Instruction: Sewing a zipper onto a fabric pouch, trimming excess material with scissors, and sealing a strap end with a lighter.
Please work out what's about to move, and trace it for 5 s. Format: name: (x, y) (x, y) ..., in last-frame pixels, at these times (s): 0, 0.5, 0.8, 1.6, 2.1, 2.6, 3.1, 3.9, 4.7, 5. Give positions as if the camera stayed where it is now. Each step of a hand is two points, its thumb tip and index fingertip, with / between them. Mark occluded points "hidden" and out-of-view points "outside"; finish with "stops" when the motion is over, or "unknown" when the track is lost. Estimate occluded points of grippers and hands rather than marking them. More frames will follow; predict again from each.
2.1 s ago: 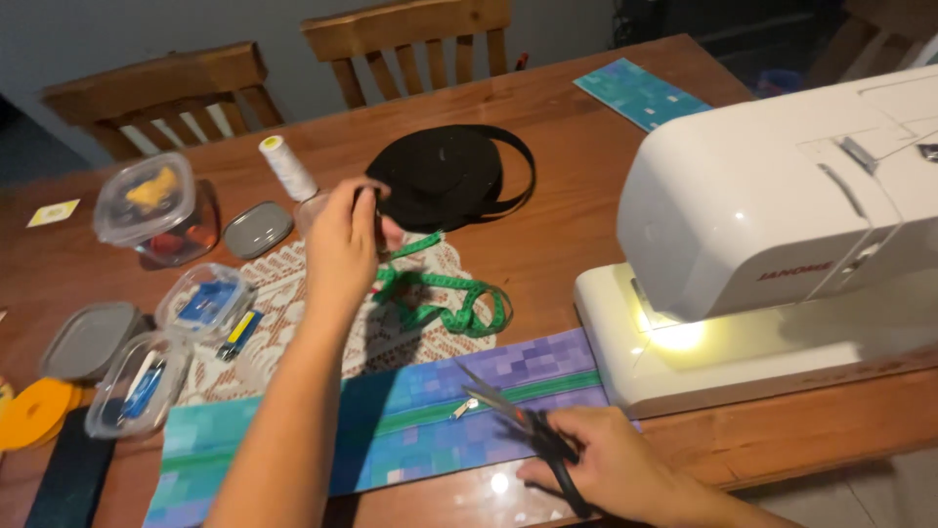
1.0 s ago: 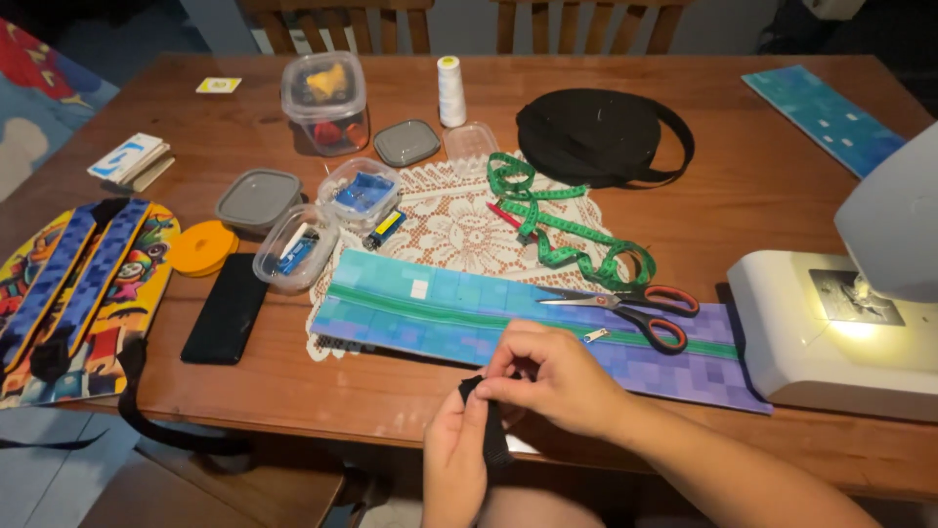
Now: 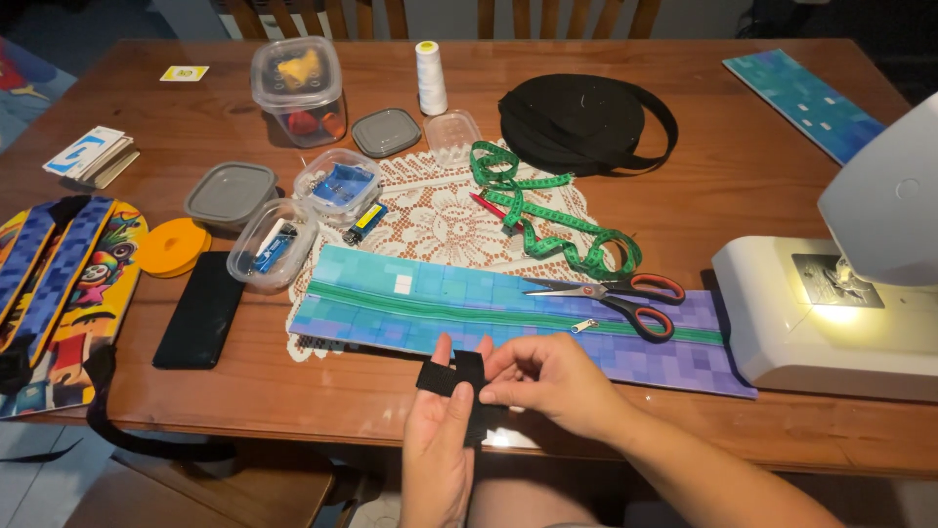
short black strap pieces: (460, 386) (472, 390) (480, 392) (445, 438) outside outside outside outside outside outside
black and yellow lighter: (366, 221) (366, 221) (366, 221) (387, 231) (506, 394) outside outside outside stops
left hand: (464, 387)/(444, 339) (482, 403)/(483, 384) (484, 407)/(484, 394) (448, 441)/(446, 449) (472, 515)/(470, 521) outside outside outside outside outside
right hand: (481, 398)/(481, 382) (497, 390)/(495, 383) (490, 394)/(496, 393) (389, 228)/(385, 224) (511, 412)/(495, 415) outside outside outside outside outside

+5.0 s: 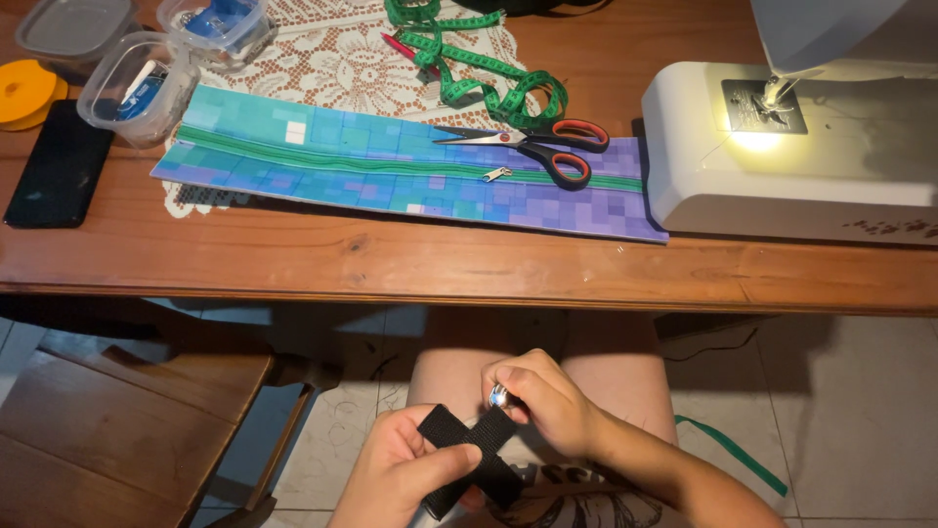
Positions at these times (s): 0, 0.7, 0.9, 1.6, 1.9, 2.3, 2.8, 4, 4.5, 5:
short black strap pieces: (471, 452) (439, 410) (441, 410) (440, 409) (440, 407) (442, 409) (440, 405) (473, 353) stops
left hand: (482, 452)/(473, 460) (445, 403)/(452, 422) (448, 404)/(451, 417) (445, 402)/(449, 422) (445, 401)/(453, 415) (448, 404)/(452, 424) (447, 398)/(457, 413) (475, 351)/(469, 337) stops
right hand: (497, 369)/(503, 419) (509, 364)/(505, 413) (511, 365)/(503, 412) (507, 375)/(506, 427) (506, 384)/(476, 437) (509, 374)/(508, 422) (503, 385)/(483, 438) (500, 384)/(505, 430) (503, 385)/(506, 430) (493, 377)/(497, 427)

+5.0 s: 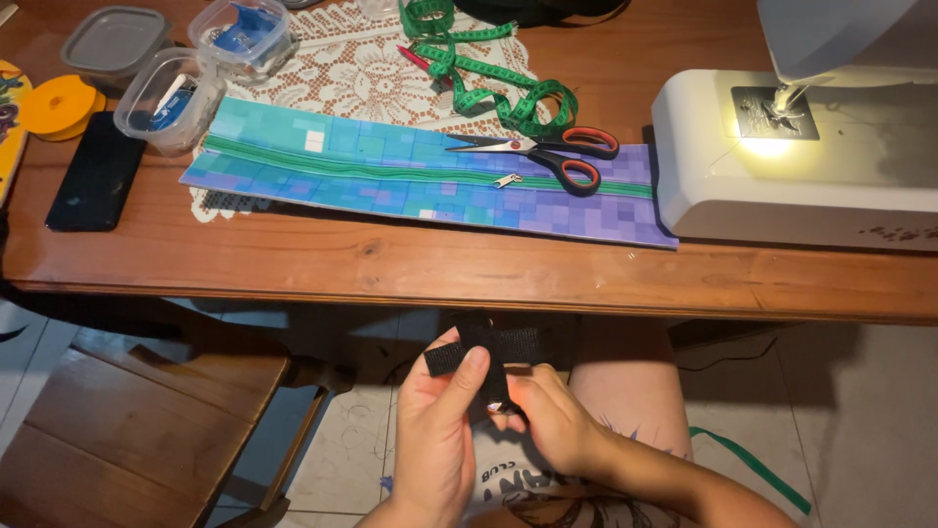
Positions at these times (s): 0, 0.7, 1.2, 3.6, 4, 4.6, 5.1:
short black strap pieces: (482, 352) (574, 479) (574, 481) (847, 300) (844, 300) (792, 379) (556, 327)
black and yellow lighter: (504, 408) (533, 414) (538, 412) hidden hidden hidden (657, 320)
left hand: (482, 354)/(471, 338) (579, 511)/(529, 497) (579, 508)/(516, 483) (673, 259)/(712, 215) (742, 263)/(754, 213) outside/(711, 355) (555, 350)/(555, 322)
right hand: (500, 376)/(504, 425) (527, 386)/(531, 431) (532, 383)/(532, 429) unknown

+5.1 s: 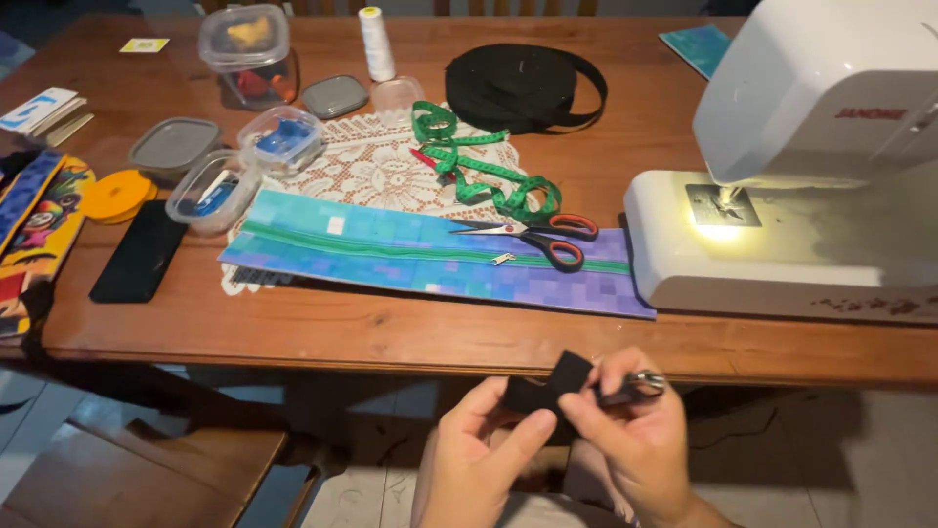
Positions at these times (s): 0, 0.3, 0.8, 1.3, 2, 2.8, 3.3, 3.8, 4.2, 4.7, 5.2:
scissors with black and red handles: (528, 232) (528, 232) (528, 232) (528, 232) (528, 232) (528, 232) (528, 232) (528, 232) (528, 232) (537, 220) (547, 182)
short black strap pieces: (548, 395) (498, 425) (520, 473) (519, 474) (509, 475) (345, 426) (93, 499) (303, 371) (410, 244) (478, 174) (461, 176)
black and yellow lighter: (636, 387) (606, 381) (566, 425) (569, 425) (565, 431) (593, 425) (475, 281) (378, 177) (390, 179) stops
green measuring tape: (475, 164) (475, 164) (475, 164) (475, 164) (475, 164) (475, 164) (475, 164) (475, 164) (475, 164) (475, 164) (470, 139)
left hand: (548, 415)/(547, 390) (514, 423)/(509, 434) (522, 473)/(498, 495) (519, 475)/(503, 496) (512, 469)/(500, 488) (365, 435)/(364, 435) (88, 500)/(80, 499) (315, 380)/(305, 375) (410, 241)/(393, 251) (480, 171)/(474, 167) (460, 174)/(456, 171)
right hand: (567, 403)/(608, 399) (589, 386)/(585, 400) (565, 396)/(556, 445) (560, 394)/(558, 443) (562, 401)/(562, 449) (576, 405)/(588, 449) (492, 284)/(477, 283) (386, 182)/(386, 173) (491, 291)/(490, 291) (545, 259)/(546, 235) (507, 177)/(510, 174)

